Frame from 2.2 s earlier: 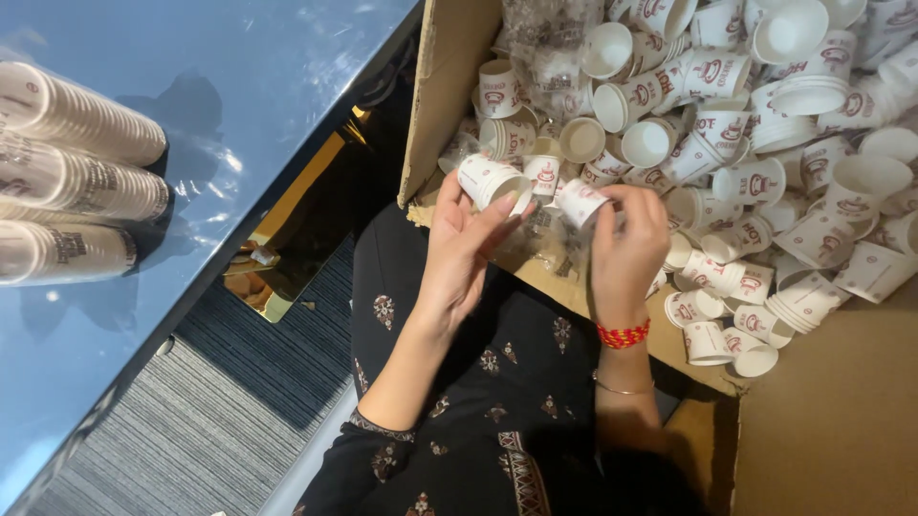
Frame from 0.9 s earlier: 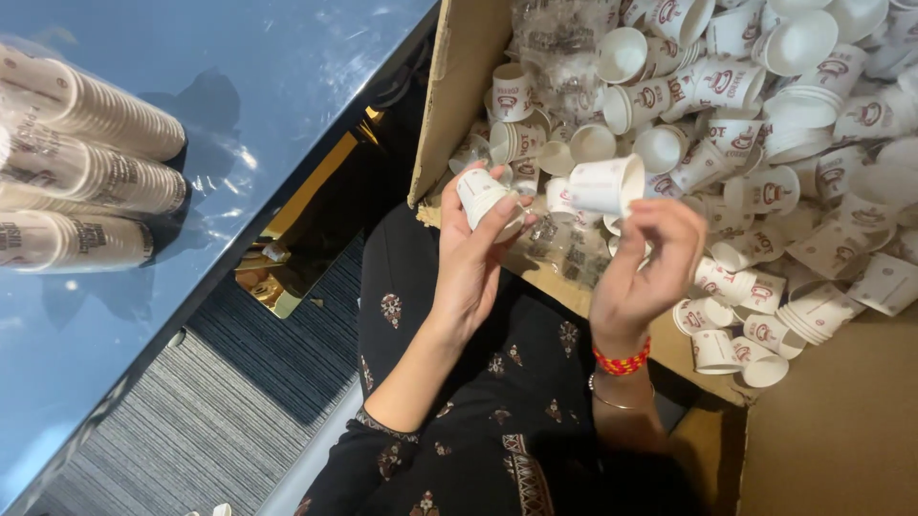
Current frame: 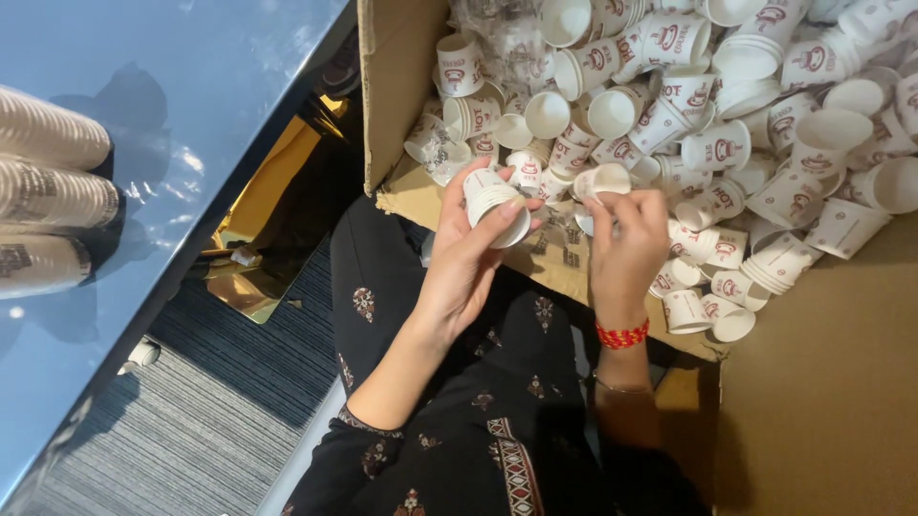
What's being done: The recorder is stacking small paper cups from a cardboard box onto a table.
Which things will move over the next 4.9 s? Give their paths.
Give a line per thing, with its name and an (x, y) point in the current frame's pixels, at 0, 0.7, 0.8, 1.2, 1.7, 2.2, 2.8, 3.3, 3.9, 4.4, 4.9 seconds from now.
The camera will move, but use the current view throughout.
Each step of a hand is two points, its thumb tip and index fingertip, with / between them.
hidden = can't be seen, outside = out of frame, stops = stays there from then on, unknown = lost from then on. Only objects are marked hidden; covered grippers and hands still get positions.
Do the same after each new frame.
stack of nested white paper cups: (495, 206) (467, 188) (468, 190) (481, 197) (477, 199) (480, 197) (478, 199) (489, 202) (488, 202) (479, 199) (478, 204)
white paper cup with red print: hidden hidden hidden (669, 129) (634, 152) (599, 167) (648, 190) hidden hidden hidden hidden
white paper cup with red print: hidden hidden hidden hidden hidden hidden (581, 174) (581, 174) (514, 236) hidden hidden
white paper cup with red print: hidden hidden hidden hidden hidden (549, 201) (549, 201) (549, 201) (549, 201) (555, 192) (607, 162)
left hand: (510, 206)/(484, 157) (483, 191)/(439, 146) (490, 197)/(444, 144) (504, 211)/(460, 150) (496, 207)/(459, 155) (495, 205)/(460, 155) (488, 198)/(464, 159) (506, 216)/(466, 156) (487, 204)/(475, 155) (503, 215)/(451, 145) (484, 199)/(458, 157)
right hand: (594, 210)/(599, 201) (538, 223)/(537, 207) (589, 188)/(578, 160) (620, 154)/(623, 137) (629, 181)/(637, 173) (623, 184)/(629, 181) (628, 222)/(632, 213) (555, 220)/(570, 189) (501, 255)/(506, 244) (570, 205)/(588, 191) (609, 188)/(629, 186)

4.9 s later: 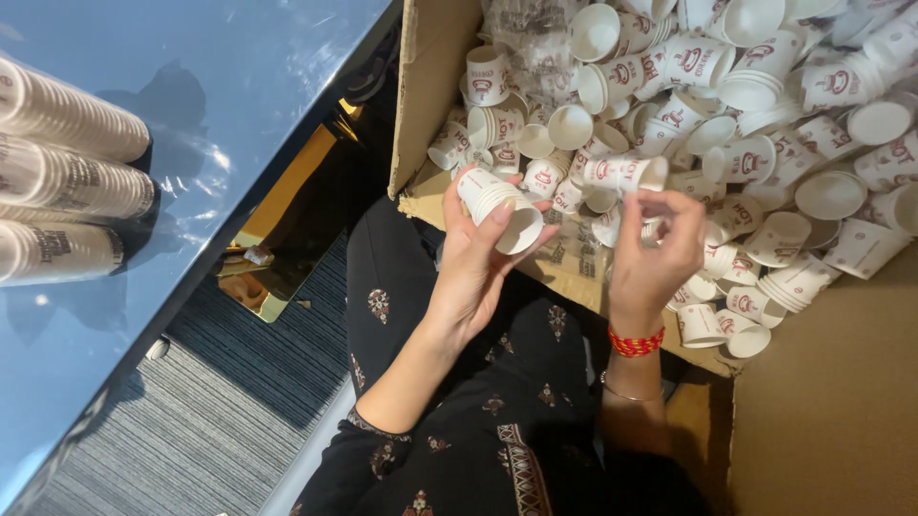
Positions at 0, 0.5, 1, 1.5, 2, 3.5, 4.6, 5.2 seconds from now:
white paper cup with red print: (625, 173) (531, 233) hidden hidden hidden hidden hidden hidden
white paper cup with red print: (610, 226) (610, 226) (604, 201) hidden hidden hidden hidden hidden
white paper cup with red print: hidden (635, 259) (635, 259) (635, 259) (635, 259) (629, 218) hidden hidden
white paper cup with red print: hidden hidden hidden hidden hidden (592, 227) (569, 256) hidden
left hand: (506, 204)/(479, 164) (509, 208)/(480, 166) (489, 195)/(454, 157) (543, 225)/(484, 158) (506, 194)/(520, 150) (498, 193)/(502, 166) (514, 207)/(479, 171) (507, 201)/(469, 162)
right hand: (626, 200)/(646, 198) (514, 269)/(518, 257) (614, 205)/(618, 170) (529, 235)/(578, 192) (647, 247)/(663, 228) (626, 238)/(632, 230) (575, 271)/(578, 258) (650, 237)/(660, 225)

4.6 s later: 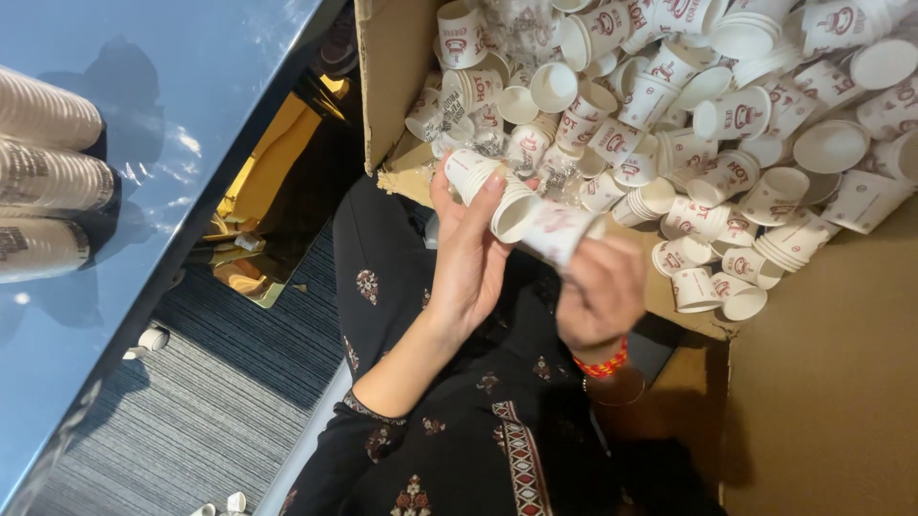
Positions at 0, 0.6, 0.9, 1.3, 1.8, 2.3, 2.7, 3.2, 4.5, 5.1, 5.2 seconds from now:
stack of nested white paper cups: (489, 192) (485, 188) (486, 188) (494, 195) (492, 190) (495, 185) (485, 187) (490, 187) (516, 189) (531, 195) (530, 192)
white paper cup with red print: (647, 201) (644, 198) (620, 212) (636, 212) hidden hidden hidden hidden hidden hidden hidden
white paper cup with red print: hidden hidden hidden (583, 201) (583, 201) (547, 226) hidden hidden hidden hidden hidden
white paper cup with red print: hidden hidden hidden hidden hidden (622, 214) (616, 214) (620, 189) hidden hidden hidden
left hand: (495, 183)/(460, 146) (488, 176)/(448, 137) (489, 180)/(450, 137) (504, 191)/(460, 145) (499, 188)/(450, 142) (509, 189)/(461, 140) (497, 183)/(439, 135) (498, 184)/(445, 138) (547, 246)/(446, 136) (551, 263)/(459, 127) (555, 265)/(458, 127)
right hand: (564, 248)/(567, 233) (643, 207)/(653, 194) (659, 208)/(658, 200) (654, 251)/(658, 241) (548, 237)/(563, 215) (557, 251)/(569, 247) (605, 220)/(616, 207) (636, 217)/(641, 208) (554, 251)/(564, 242) (566, 269)/(582, 266) (552, 268)/(569, 262)

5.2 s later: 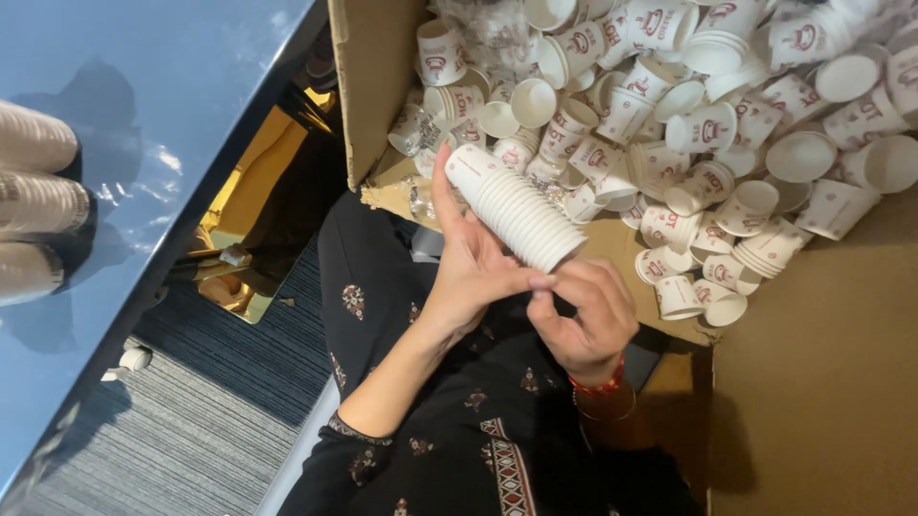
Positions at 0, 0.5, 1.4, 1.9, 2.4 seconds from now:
stack of nested white paper cups: (514, 206) (506, 203) (525, 220) (442, 182) (453, 190)
white paper cup with red print: (615, 189) (617, 200) (564, 268) hidden hidden
white paper cup with red print: hidden hidden (554, 165) (535, 160) (529, 252)
left hand: (540, 278)/(442, 146) (537, 270)/(438, 139) (543, 287)/(462, 150) (486, 238)/(369, 135) (487, 248)/(379, 137)
right hand: (538, 280)/(554, 274) (640, 194)/(648, 190) (584, 262)/(597, 260) (533, 185)/(549, 141) (542, 255)/(541, 219)

